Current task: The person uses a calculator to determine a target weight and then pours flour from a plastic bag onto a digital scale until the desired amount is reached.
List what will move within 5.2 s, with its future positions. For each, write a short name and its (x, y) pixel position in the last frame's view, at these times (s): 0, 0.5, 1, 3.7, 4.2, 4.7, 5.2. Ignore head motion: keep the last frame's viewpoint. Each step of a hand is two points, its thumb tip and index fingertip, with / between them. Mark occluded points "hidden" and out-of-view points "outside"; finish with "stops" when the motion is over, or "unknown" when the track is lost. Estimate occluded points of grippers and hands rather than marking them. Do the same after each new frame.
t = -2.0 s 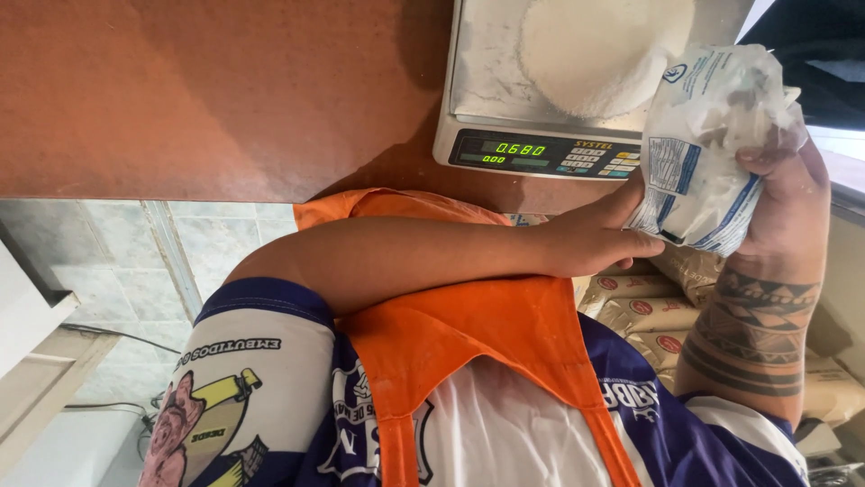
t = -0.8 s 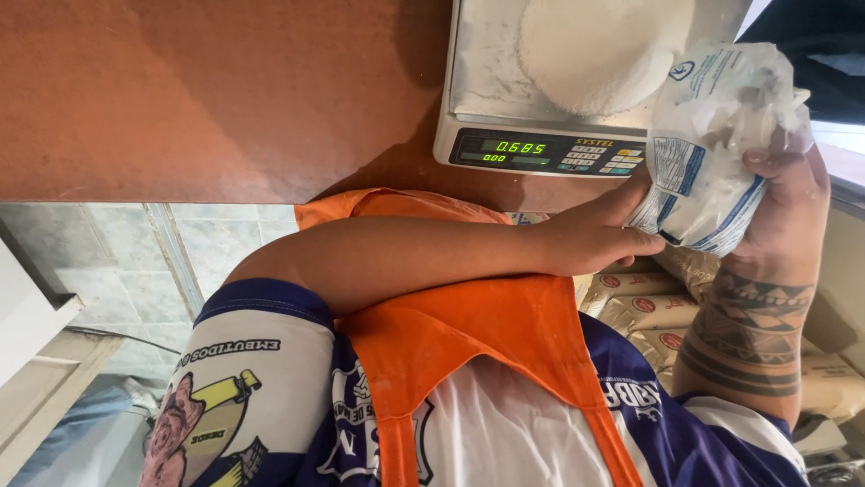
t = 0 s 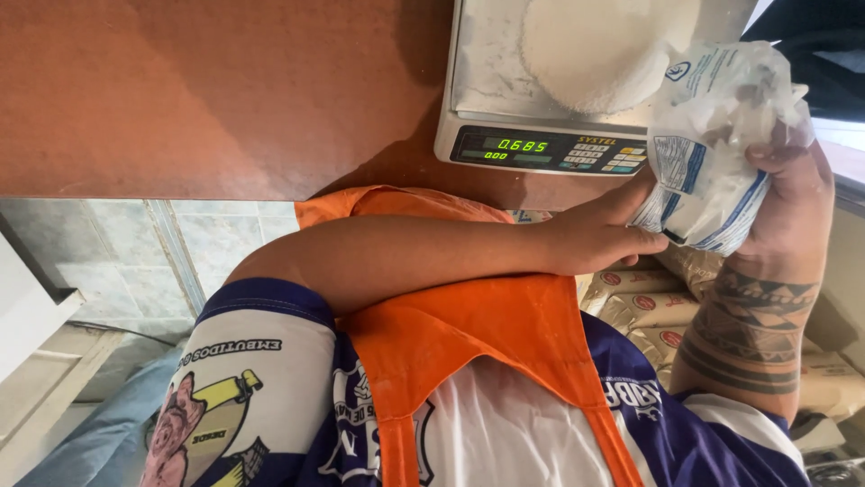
white and blue plastic flour bag: (718, 145) (715, 146) (716, 145) hidden hidden (727, 132) (751, 176)

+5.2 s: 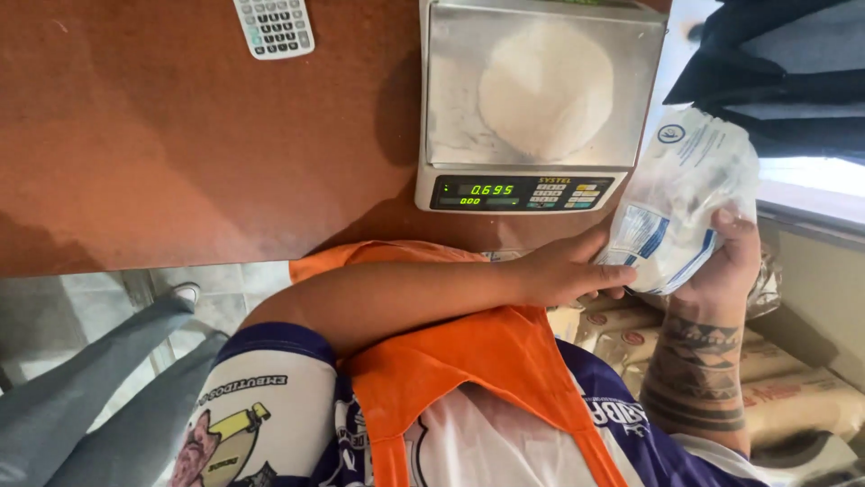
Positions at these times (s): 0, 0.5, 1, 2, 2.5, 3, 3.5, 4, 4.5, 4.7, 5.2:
white and blue plastic flour bag: (680, 200) (659, 182) (635, 185) (639, 188) (634, 187) (609, 196) (581, 190) (577, 225) (455, 312) (424, 349) (424, 365)
left hand: (629, 274)/(640, 229) (620, 260)/(629, 206) (614, 250)/(622, 211) (615, 253)/(622, 214) (607, 252)/(619, 208) (586, 258)/(591, 236) (534, 237)/(535, 200) (528, 241)/(533, 218) (427, 327)/(430, 295) (398, 335)/(402, 319) (396, 341)/(402, 330)
right hand: (712, 214)/(693, 147) (701, 184)/(684, 169) (666, 183)/(653, 167) (672, 168)/(648, 156) (672, 176)/(648, 164) (620, 241)/(640, 185) (593, 212)/(618, 179) (599, 277)/(625, 241) (502, 385)/(492, 342) (475, 463)/(455, 399) (418, 464)/(437, 390)

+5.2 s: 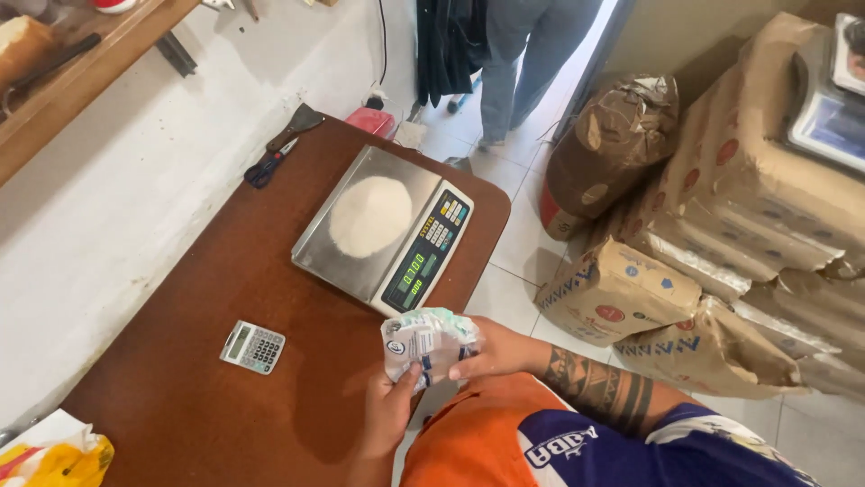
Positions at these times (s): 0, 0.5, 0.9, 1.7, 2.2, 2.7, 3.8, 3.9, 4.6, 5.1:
white and blue plastic flour bag: (426, 345) (439, 240) (424, 205) (419, 152) (430, 168) (413, 162) (205, 277) (162, 234) hidden hidden
left hand: (418, 361)/(427, 358) (428, 263)/(420, 256) (429, 235)/(416, 229) (392, 370)/(353, 392) (416, 359)/(358, 389) (420, 363)/(361, 389) (387, 475)/(353, 465) (385, 478)/(356, 463) (369, 477)/(351, 462) (360, 447)/(347, 444)
right hand: (451, 373)/(424, 337) (453, 239)/(457, 252) (442, 217)/(431, 211) (414, 171)/(415, 172) (442, 169)/(446, 177) (419, 174)/(407, 169) (222, 265)/(223, 265) (171, 218)/(178, 217) unknown

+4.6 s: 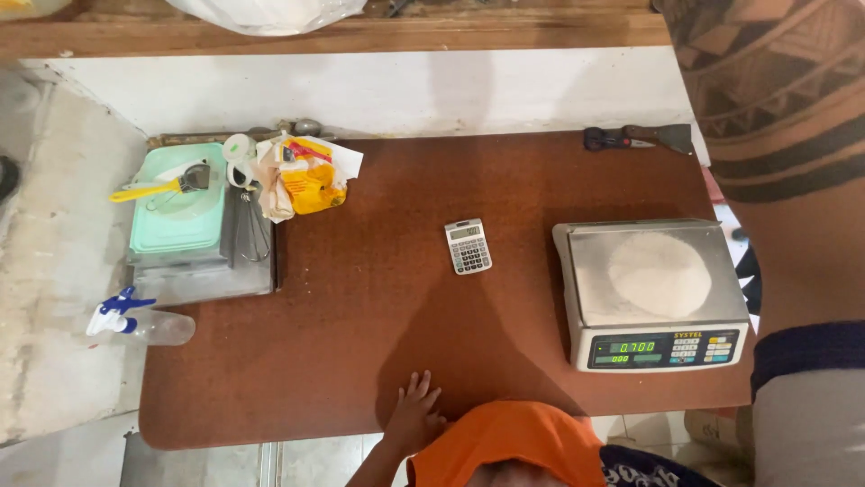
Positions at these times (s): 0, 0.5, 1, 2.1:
left hand: (446, 419)/(439, 390) (457, 391)/(443, 373) (610, 284)/(576, 272) (783, 391)/(780, 367)

